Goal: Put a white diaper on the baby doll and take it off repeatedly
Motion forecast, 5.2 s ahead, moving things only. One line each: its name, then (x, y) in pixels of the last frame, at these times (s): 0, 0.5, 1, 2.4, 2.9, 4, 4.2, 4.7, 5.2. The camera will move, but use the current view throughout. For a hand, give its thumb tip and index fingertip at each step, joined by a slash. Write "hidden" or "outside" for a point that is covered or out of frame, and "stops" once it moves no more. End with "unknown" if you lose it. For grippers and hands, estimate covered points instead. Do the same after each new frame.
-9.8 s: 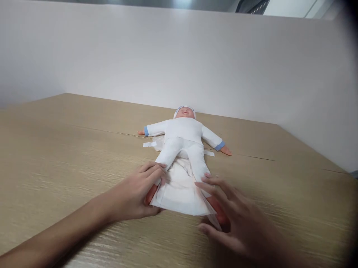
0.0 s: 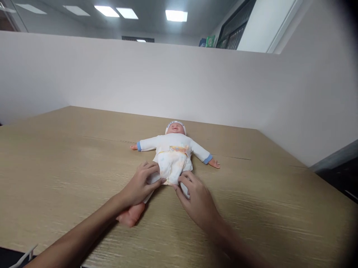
left hand: (167, 178)/(161, 181) (165, 178)/(157, 171) (165, 176)/(159, 172) (162, 178)/(155, 172) (163, 176)/(165, 175) (169, 192)/(166, 171) (165, 189)/(169, 177) (164, 174)/(168, 169) (160, 165)/(158, 171)
right hand: (177, 183)/(175, 186) (176, 180)/(186, 176) (178, 180)/(182, 184) stops

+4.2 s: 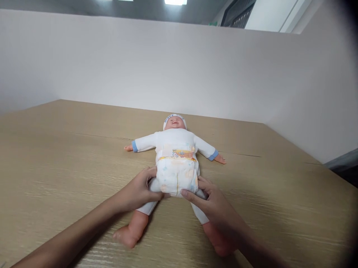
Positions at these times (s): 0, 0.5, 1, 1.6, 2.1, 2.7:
left hand: (169, 195)/(173, 180) (168, 180)/(172, 171) (163, 168)/(160, 174) (157, 184)/(157, 162) (141, 145)/(142, 149) (153, 144)/(147, 142)
right hand: (182, 188)/(178, 186) (188, 183)/(184, 176) (193, 177)/(192, 186) (209, 198)/(207, 177) (219, 154)/(213, 153) (204, 151)/(205, 151)

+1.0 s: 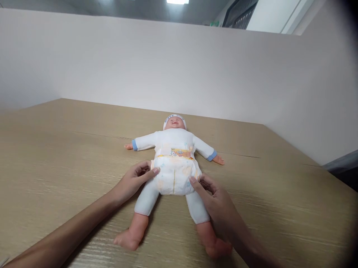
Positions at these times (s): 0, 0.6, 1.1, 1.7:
left hand: (161, 168)/(158, 174) (155, 183)/(156, 162) (139, 145)/(141, 148) (152, 144)/(146, 142)
right hand: (190, 177)/(190, 186) (205, 197)/(205, 177) (217, 155)/(211, 153) (203, 152)/(204, 151)

